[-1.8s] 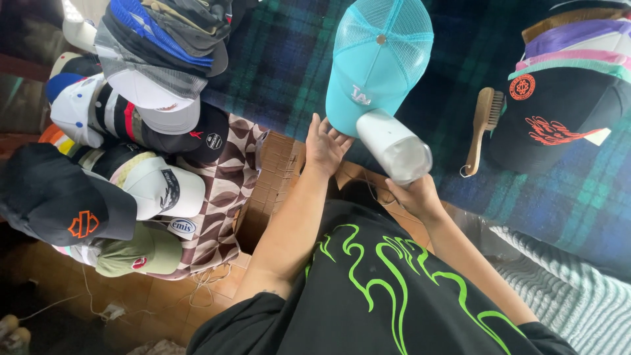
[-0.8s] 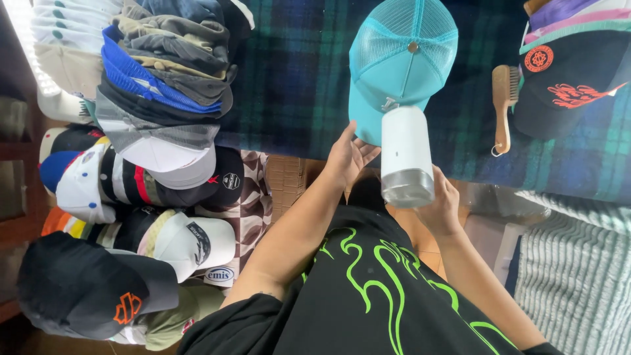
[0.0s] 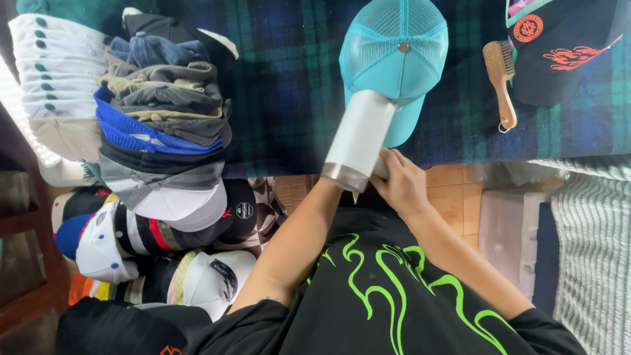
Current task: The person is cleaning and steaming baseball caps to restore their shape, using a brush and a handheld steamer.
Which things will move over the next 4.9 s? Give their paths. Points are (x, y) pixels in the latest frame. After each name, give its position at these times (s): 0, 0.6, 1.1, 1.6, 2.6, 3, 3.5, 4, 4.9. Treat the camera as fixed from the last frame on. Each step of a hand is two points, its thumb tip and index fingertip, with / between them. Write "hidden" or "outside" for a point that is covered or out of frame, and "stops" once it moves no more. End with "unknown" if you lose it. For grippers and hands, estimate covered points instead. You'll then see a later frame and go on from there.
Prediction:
white handheld steamer: (359, 141) (335, 127) (332, 125) (370, 146) (464, 107) (479, 54) outside outside outside
left hand: (359, 126)/(363, 124) (359, 132)/(363, 129) (359, 138)/(363, 134) (355, 130)/(357, 126) (352, 127)/(348, 120) (351, 129)/(344, 123) (354, 128)/(346, 124) (359, 118)/(352, 118) (315, 18)/(313, 36)
right hand: (369, 175)/(379, 154) (355, 163)/(356, 138) (352, 163)/(352, 137) (382, 172)/(391, 151) (471, 129)/(455, 124) (476, 77)/(459, 84) (491, 3)/(473, 26) outside (387, 26)/outside

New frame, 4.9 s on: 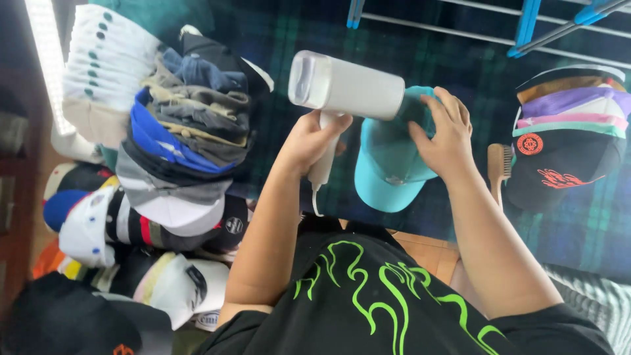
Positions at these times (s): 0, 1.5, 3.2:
white handheld steamer: (345, 89) (338, 88) (343, 190)
left hand: (355, 115)/(348, 121) (333, 100)/(335, 110) (368, 210)/(355, 203)
right hand: (412, 124)/(425, 97) (405, 114)/(412, 92) (385, 137)/(390, 114)

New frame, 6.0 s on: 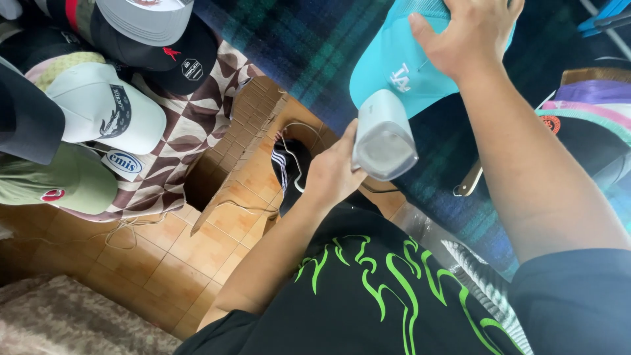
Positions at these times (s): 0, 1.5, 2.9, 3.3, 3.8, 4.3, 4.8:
turquoise mesh baseball cap: (409, 59) (426, 73) outside outside outside outside outside
white handheld steamer: (384, 135) outside (340, 29) outside (379, 23) (348, 27) (371, 25)
left hand: (372, 169)/(357, 118) (333, 26)/(331, 35) outside outside outside outside outside
right hand: (415, 13)/outside (395, 130)/(395, 127) (307, 49)/(341, 44) (304, 43)/(329, 32) (310, 61)/(318, 67) (311, 60)/(318, 65) (316, 64)/(322, 69)

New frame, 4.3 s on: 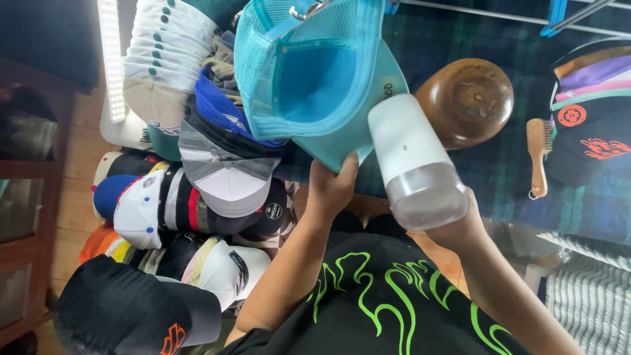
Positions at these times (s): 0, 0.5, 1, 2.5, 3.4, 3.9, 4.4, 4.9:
turquoise mesh baseball cap: (317, 79) (348, 78) (371, 82) (386, 68) (433, 67) (439, 74) (387, 81) (392, 94)
white handheld steamer: (416, 161) (433, 154) (471, 126) (442, 178) (473, 150) (469, 158) (449, 169) (458, 162)
left hand: (356, 157)/(353, 156) (367, 152)/(358, 167) (370, 155)/(366, 171) (367, 126)/(386, 117) (393, 146)/(394, 161) (397, 182)/(399, 172) (382, 172)/(381, 163) (384, 174)/(381, 159)
right hand: (403, 191)/(406, 190) (409, 193)/(411, 192) (443, 181)/(442, 179) (436, 209)/(430, 206) (459, 206)/(448, 203) (456, 214)/(441, 205) (445, 217)/(452, 214) (458, 211)/(475, 211)

